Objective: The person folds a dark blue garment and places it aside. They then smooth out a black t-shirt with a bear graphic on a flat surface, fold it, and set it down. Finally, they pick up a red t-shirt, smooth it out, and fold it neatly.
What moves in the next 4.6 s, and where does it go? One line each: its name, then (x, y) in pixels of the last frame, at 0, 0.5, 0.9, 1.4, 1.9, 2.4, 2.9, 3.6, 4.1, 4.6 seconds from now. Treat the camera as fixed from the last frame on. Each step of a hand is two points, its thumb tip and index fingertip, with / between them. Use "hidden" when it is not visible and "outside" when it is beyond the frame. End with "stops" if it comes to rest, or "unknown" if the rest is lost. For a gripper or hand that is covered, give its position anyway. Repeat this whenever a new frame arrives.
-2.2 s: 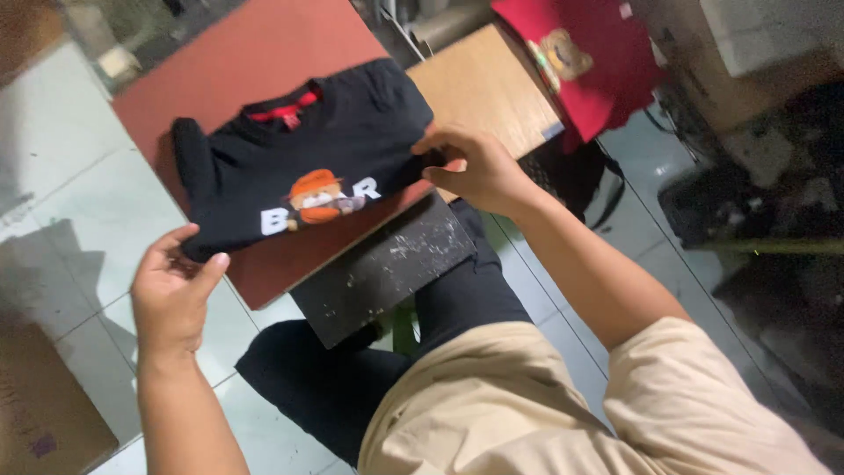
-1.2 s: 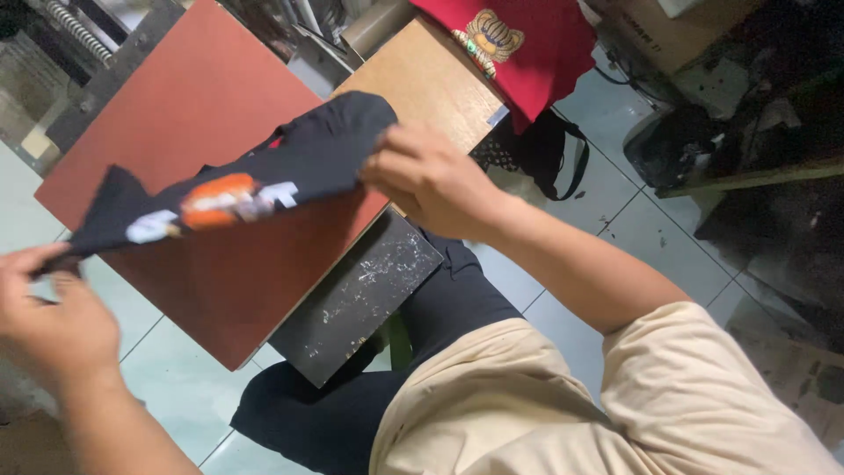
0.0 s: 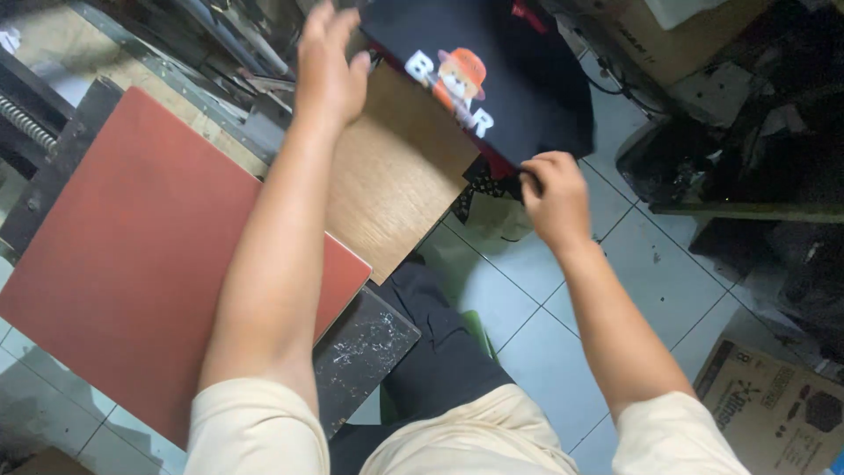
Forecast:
black t-shirt with bear graphic: (485, 77) (476, 75) (473, 70) (455, 37) (412, 83) (393, 259) (174, 380) (199, 353) (200, 359) (177, 367)
stack of red and black t-shirts: (494, 156) (494, 156) (461, 78) (446, 64) (409, 172) (385, 432) outside (174, 470) (169, 473) outside
left hand: (365, 56)/(355, 22) (289, 254)/(295, 244) (272, 293)/(278, 284) (269, 310)/(275, 301) (362, 262)/(322, 222) (436, 298)/(341, 239) (129, 459)/(59, 452) (228, 438)/(205, 429) (206, 452)/(194, 425) (122, 470)/(107, 452)
right hand: (526, 178)/(523, 168) (453, 147)/(469, 112) (465, 120)/(472, 113) (482, 93)/(487, 75) (467, 118)/(486, 89) (445, 292)/(469, 269) (320, 330)/(300, 304) (335, 351)/(291, 340) (337, 330)/(296, 324) (334, 332)/(292, 323)

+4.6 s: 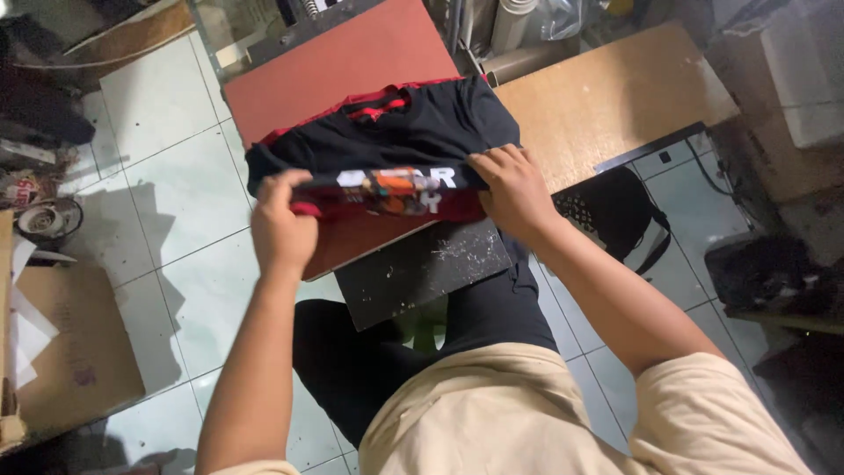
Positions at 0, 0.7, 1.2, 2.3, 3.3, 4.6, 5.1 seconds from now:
black t-shirt with bear graphic: (385, 145) (602, 16) (608, 13) hidden hidden hidden hidden
stack of red and black t-shirts: (385, 169) (569, 65) (587, 65) (568, 97) (517, 132) (522, 99) (522, 99)
red t-shirt with bear graphic: hidden hidden hidden (550, 97) (527, 131) (556, 121) (573, 121)
left hand: (298, 203)/(309, 175) outside outside unknown
right hand: (487, 194)/(472, 161) (576, 145)/(636, 71) (609, 105)/(617, 84) (611, 128)/(619, 114) (594, 179)/(600, 165) (559, 111)/(556, 105) (606, 100)/(594, 94)

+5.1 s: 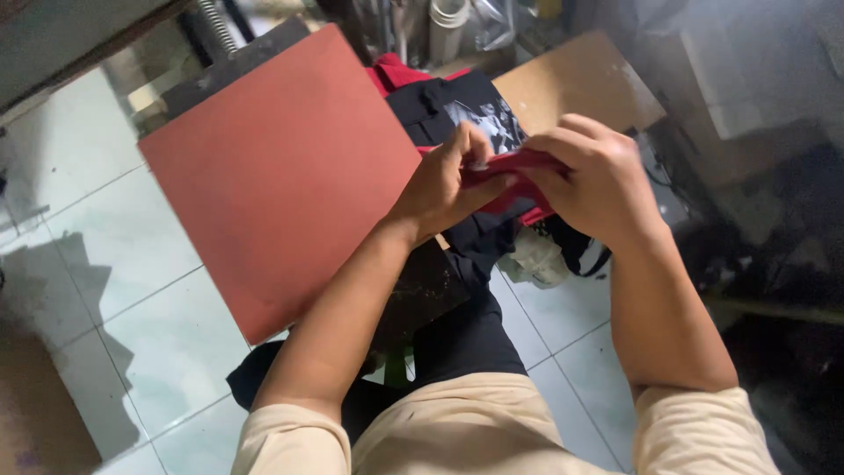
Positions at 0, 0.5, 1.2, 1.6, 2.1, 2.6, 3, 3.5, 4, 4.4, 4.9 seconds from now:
red t-shirt with bear graphic: (508, 178) (350, 278) (302, 218) (321, 246) (326, 279) (335, 270) (328, 277) stops
left hand: (505, 182)/(480, 157) (296, 303)/(262, 275) (291, 298)/(268, 279) (275, 307)/(270, 309) (288, 277)/(265, 263) (298, 256)/(297, 245) (299, 249)/(296, 246) (299, 246)/(292, 242) (299, 248)/(296, 240) (303, 250)/(296, 240) (308, 258)/(293, 248)
right hand: (537, 157)/(524, 152) (421, 184)/(432, 176) (405, 240)/(395, 232) (415, 268)/(410, 260) (331, 254)/(324, 229) (341, 212)/(346, 207) (325, 247)/(314, 217) (316, 256)/(303, 234) (316, 250)/(309, 237) (311, 248)/(313, 236) (320, 243)/(307, 232)

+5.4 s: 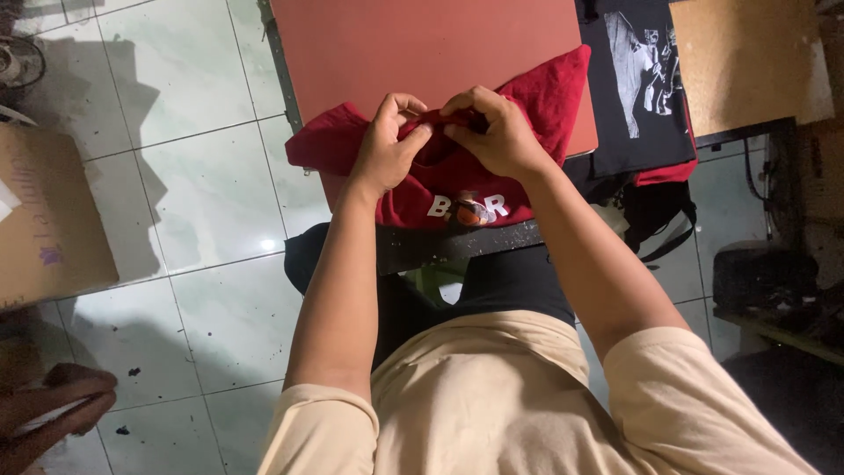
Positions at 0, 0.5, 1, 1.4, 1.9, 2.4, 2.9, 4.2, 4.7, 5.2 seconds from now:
red t-shirt with bear graphic: (448, 165) (446, 164) (461, 178) (469, 196) (475, 200) (476, 194) (487, 200) (473, 207) stops
left hand: (428, 125)/(424, 111) (431, 128)/(435, 111) (444, 172)/(438, 163) (434, 188)/(432, 189) (448, 191)/(449, 188) (449, 199)/(443, 194) (465, 215)/(459, 207) (435, 188)/(434, 192) (483, 203)/(472, 171) (470, 190)/(459, 195)
right hand: (448, 129)/(445, 113) (463, 116)/(466, 94) (513, 165)/(513, 150) (526, 160)/(530, 151) (488, 199)/(494, 174) (473, 215)/(483, 205) (482, 217)/(477, 188) (514, 178)/(506, 163) (502, 188)/(489, 176) (515, 182)/(502, 161)

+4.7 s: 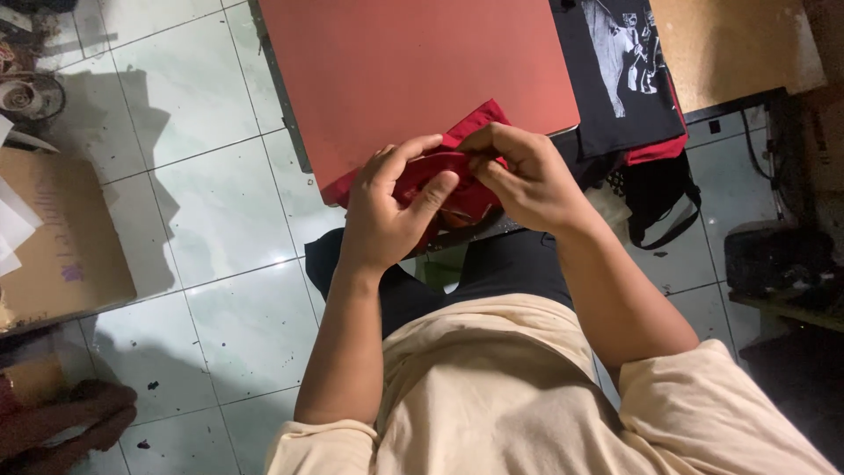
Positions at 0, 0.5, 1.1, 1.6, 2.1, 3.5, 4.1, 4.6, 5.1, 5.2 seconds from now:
left hand: (450, 174)/(441, 147) (440, 165)/(432, 173) (403, 164)/(405, 159) (421, 171)/(426, 160) (379, 160)/(393, 159) (425, 165)/(422, 146) (371, 148)/(372, 150) (402, 152)/(400, 153) (435, 162)/(433, 158) (434, 163)/(434, 158)
right hand: (473, 164)/(460, 153) (488, 160)/(473, 140) (500, 128)/(496, 112) (480, 140)/(478, 128) (482, 162)/(486, 146) (455, 161)/(457, 137) (486, 135)/(479, 110) (476, 146)/(466, 153) (459, 164)/(456, 153) (452, 167)/(450, 149)

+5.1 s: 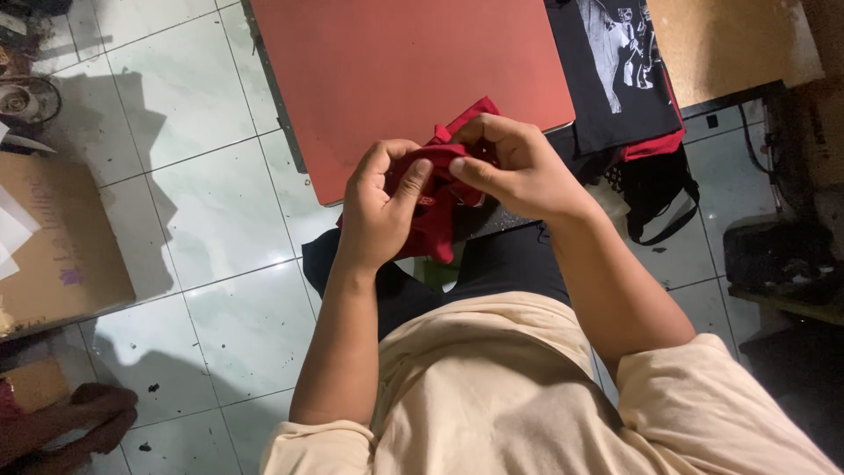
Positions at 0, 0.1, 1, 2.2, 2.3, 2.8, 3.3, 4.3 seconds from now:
right hand: (453, 162)/(451, 151) (447, 165)/(444, 147) (451, 145)/(449, 136) (447, 155)/(439, 148) (434, 163)/(431, 145) (443, 158)/(436, 157) (448, 153)/(444, 154) (443, 168)/(439, 157)

